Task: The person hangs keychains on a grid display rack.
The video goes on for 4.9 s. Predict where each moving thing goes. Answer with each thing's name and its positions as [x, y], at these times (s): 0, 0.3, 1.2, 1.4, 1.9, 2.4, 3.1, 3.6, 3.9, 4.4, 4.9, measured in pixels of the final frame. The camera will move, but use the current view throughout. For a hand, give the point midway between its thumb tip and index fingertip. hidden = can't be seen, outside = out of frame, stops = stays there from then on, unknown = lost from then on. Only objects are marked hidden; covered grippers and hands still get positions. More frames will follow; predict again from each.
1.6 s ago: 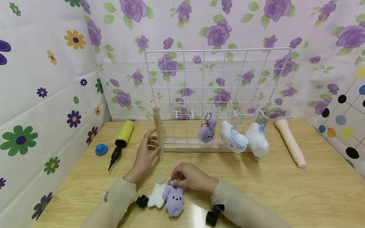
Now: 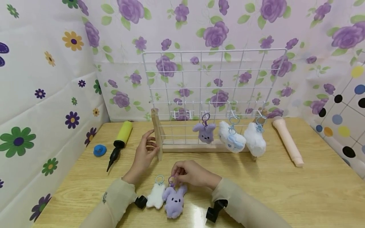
purple bunny plush keychain: [175, 201] [175, 200] [173, 187] [176, 179] [184, 163] [188, 153] [195, 137] [194, 135] [193, 134] stops
right hand: [172, 176] [173, 173] [171, 168] [175, 162] [183, 148] [186, 137] [193, 119] [191, 116] [191, 116] [191, 117] [189, 113]

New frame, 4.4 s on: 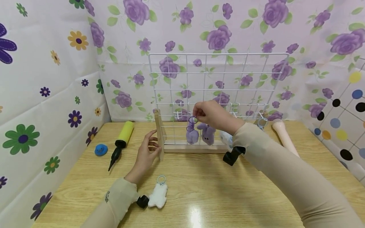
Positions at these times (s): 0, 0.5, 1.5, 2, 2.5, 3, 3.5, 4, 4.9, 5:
right hand: [194, 118] [192, 114] [181, 133] [174, 148] [167, 161] [162, 172] [159, 177] stops

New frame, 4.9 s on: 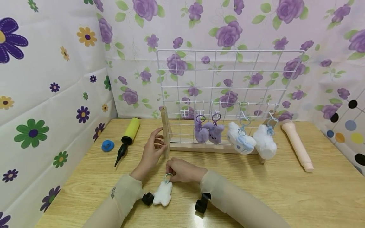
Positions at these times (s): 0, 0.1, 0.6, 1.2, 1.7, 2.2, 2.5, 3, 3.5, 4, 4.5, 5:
small white plush keychain: [163, 193] [163, 193] [164, 193] [163, 193] [166, 189] [177, 175] [179, 168] [181, 157] [185, 147] [187, 135] stops
right hand: [167, 176] [167, 176] [168, 173] [168, 170] [170, 166] [174, 158] [176, 151] [179, 139] [184, 128] [186, 117] stops

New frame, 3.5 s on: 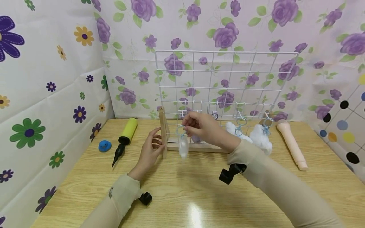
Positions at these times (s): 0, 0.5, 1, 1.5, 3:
small white plush keychain: [183, 146] [185, 135] [184, 132] stops
right hand: [182, 128] [184, 116] [182, 115] [182, 116] [190, 117]

